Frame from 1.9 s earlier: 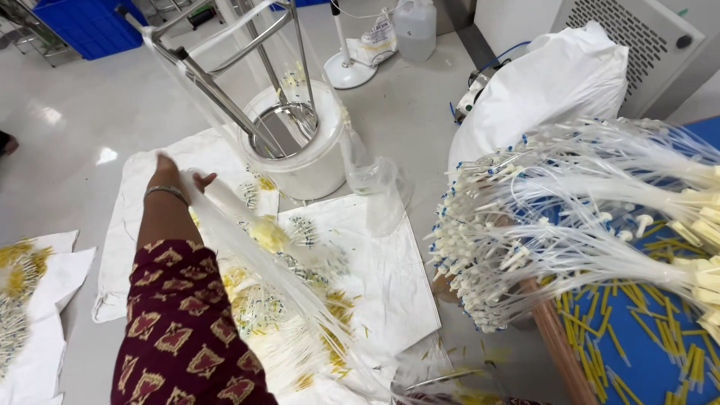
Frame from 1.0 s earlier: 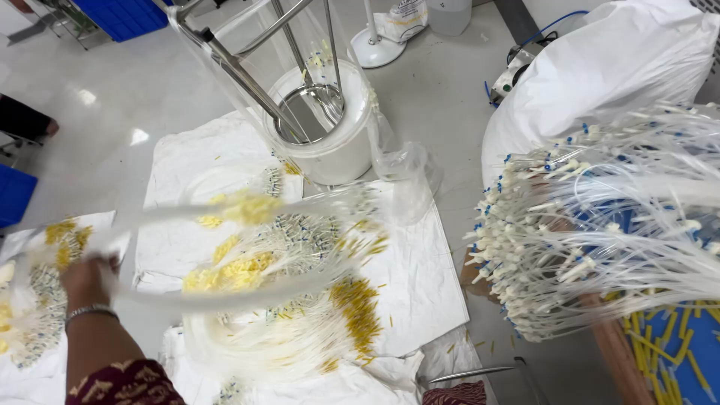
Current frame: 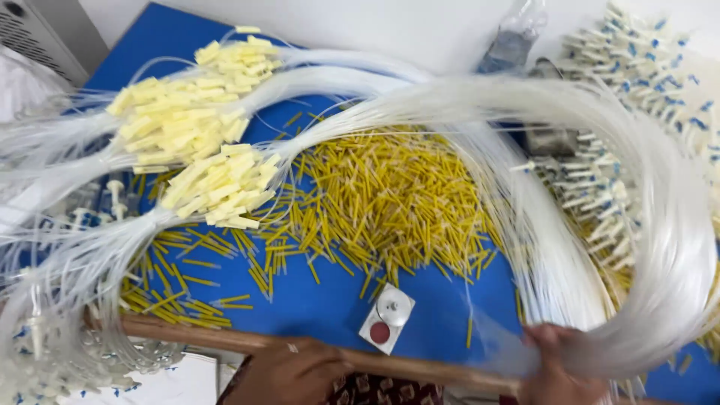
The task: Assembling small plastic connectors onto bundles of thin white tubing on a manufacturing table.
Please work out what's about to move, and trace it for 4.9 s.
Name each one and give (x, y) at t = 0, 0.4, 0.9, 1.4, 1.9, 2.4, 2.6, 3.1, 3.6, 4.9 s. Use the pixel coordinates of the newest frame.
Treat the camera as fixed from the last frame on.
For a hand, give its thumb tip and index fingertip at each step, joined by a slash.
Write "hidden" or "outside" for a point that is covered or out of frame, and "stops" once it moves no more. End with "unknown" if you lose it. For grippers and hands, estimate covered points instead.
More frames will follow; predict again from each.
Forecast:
white tubing bundle with cream clamps: (450, 99) (569, 137) (600, 146) (588, 160) (570, 156) (581, 153) (584, 157) (587, 153) (563, 157) (562, 164)
yellow connector with clear tip: (469, 331) (469, 331) (469, 331) (564, 399) (591, 335) stops
left hand: (333, 370)/(343, 357) (595, 397)/(589, 374) (588, 336)/(573, 329) (587, 395)/(605, 388) (588, 335)/(584, 319) outside/(597, 394) outside/(602, 397) (598, 332)/(625, 337) outside (643, 367)/(621, 353)
right hand: (537, 318)/(539, 323) (675, 355)/(672, 355) outside/(709, 390) outside (611, 394)/(597, 390) (690, 394)/(685, 392) (682, 396)/(674, 390) (637, 402)/(623, 382) (589, 381)/(594, 377) outside

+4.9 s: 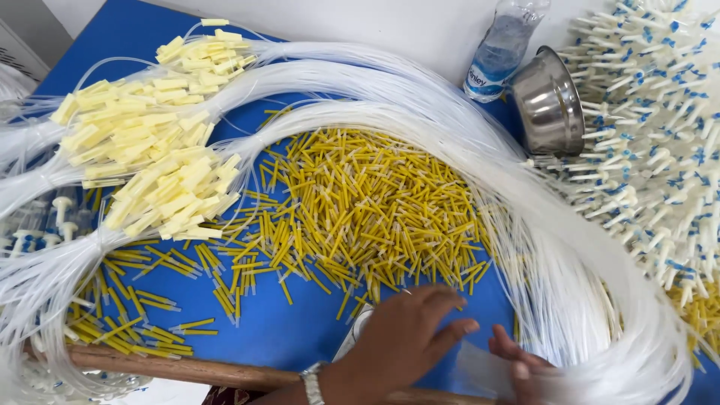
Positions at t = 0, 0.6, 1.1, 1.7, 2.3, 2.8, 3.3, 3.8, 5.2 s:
white tubing bundle with cream clamps: (394, 121) (382, 116) (382, 107) (384, 111) (389, 112) (393, 114) (390, 114) (389, 113) (390, 104)
left hand: (476, 331)/(462, 317) (456, 338)/(449, 325) (462, 379)/(454, 366) (469, 364)/(470, 356) (454, 352)/(443, 337) (473, 386)/(464, 374) (479, 383)/(481, 368) (468, 373)/(467, 367) (383, 279)/(405, 261)
right hand: (513, 355)/(508, 337) (491, 350)/(479, 335) (520, 355)/(510, 340) (517, 361)/(511, 347) (523, 363)/(517, 354) (517, 371)/(513, 357) (518, 369)/(507, 360) (527, 346)/(513, 335) (474, 335)/(487, 317)

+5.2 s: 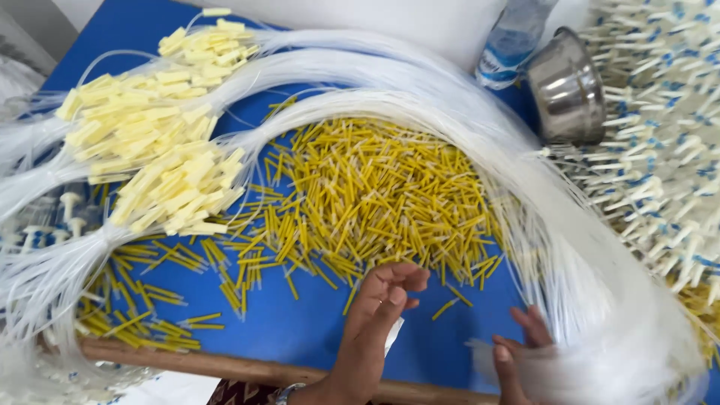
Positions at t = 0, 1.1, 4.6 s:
left hand: (387, 288)/(410, 269) (470, 381)/(450, 385) (446, 377)/(463, 370)

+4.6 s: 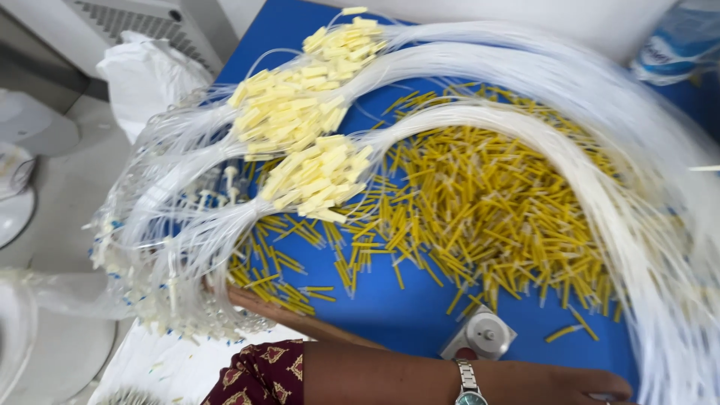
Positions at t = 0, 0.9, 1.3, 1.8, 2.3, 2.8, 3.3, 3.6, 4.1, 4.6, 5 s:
yellow connector with clear tip: hidden hidden (391, 273) (418, 313) (451, 360) (464, 367) (474, 371) hidden hidden hidden hidden
yellow connector with clear tip: hidden hidden hidden hidden hidden hidden hidden hidden hidden (415, 315) (467, 369)
left hand: outside (501, 377)/(531, 366) (377, 280)/(385, 273) (433, 341)/(439, 336) (449, 359)/(458, 358) (459, 367)/(469, 367) (469, 369)/(474, 362) (462, 369)/(470, 358) (414, 279)/(420, 273) (444, 330)/(435, 318) (458, 368)/(465, 364)

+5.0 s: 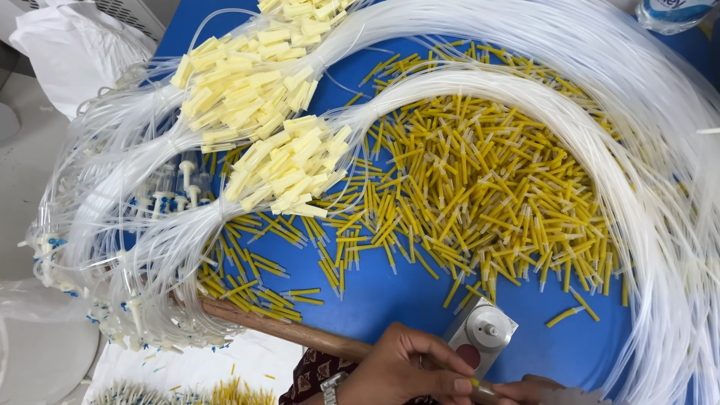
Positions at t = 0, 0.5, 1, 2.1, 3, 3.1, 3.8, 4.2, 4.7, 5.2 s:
small metal dispenser block with red disc: (480, 339) (480, 339) (480, 339) (480, 339) (495, 330) (502, 331) stops
yellow connector with clear tip: hidden hidden hidden (450, 380) (479, 338) (471, 336) (432, 323) (428, 338) hidden hidden
yellow connector with clear tip: hidden hidden hidden hidden hidden hidden hidden (445, 308) (504, 389) (502, 395)
left hand: (459, 382)/(468, 374) (467, 388)/(477, 381) (474, 374)/(478, 367) (469, 393)/(473, 380) (479, 378)/(459, 357) (446, 395)/(434, 381) (428, 278)/(427, 271) (433, 309)/(434, 303) (489, 393)/(498, 378) (495, 394)/(505, 388)
right hand: (508, 402)/(493, 391) (497, 399)/(489, 391) (483, 378)/(479, 386) (487, 393)/(477, 381) (522, 365)/(521, 347) (518, 376)/(517, 350) (506, 364)/(518, 348) (517, 384)/(524, 372) outside/(520, 397) (506, 399)/(504, 396)

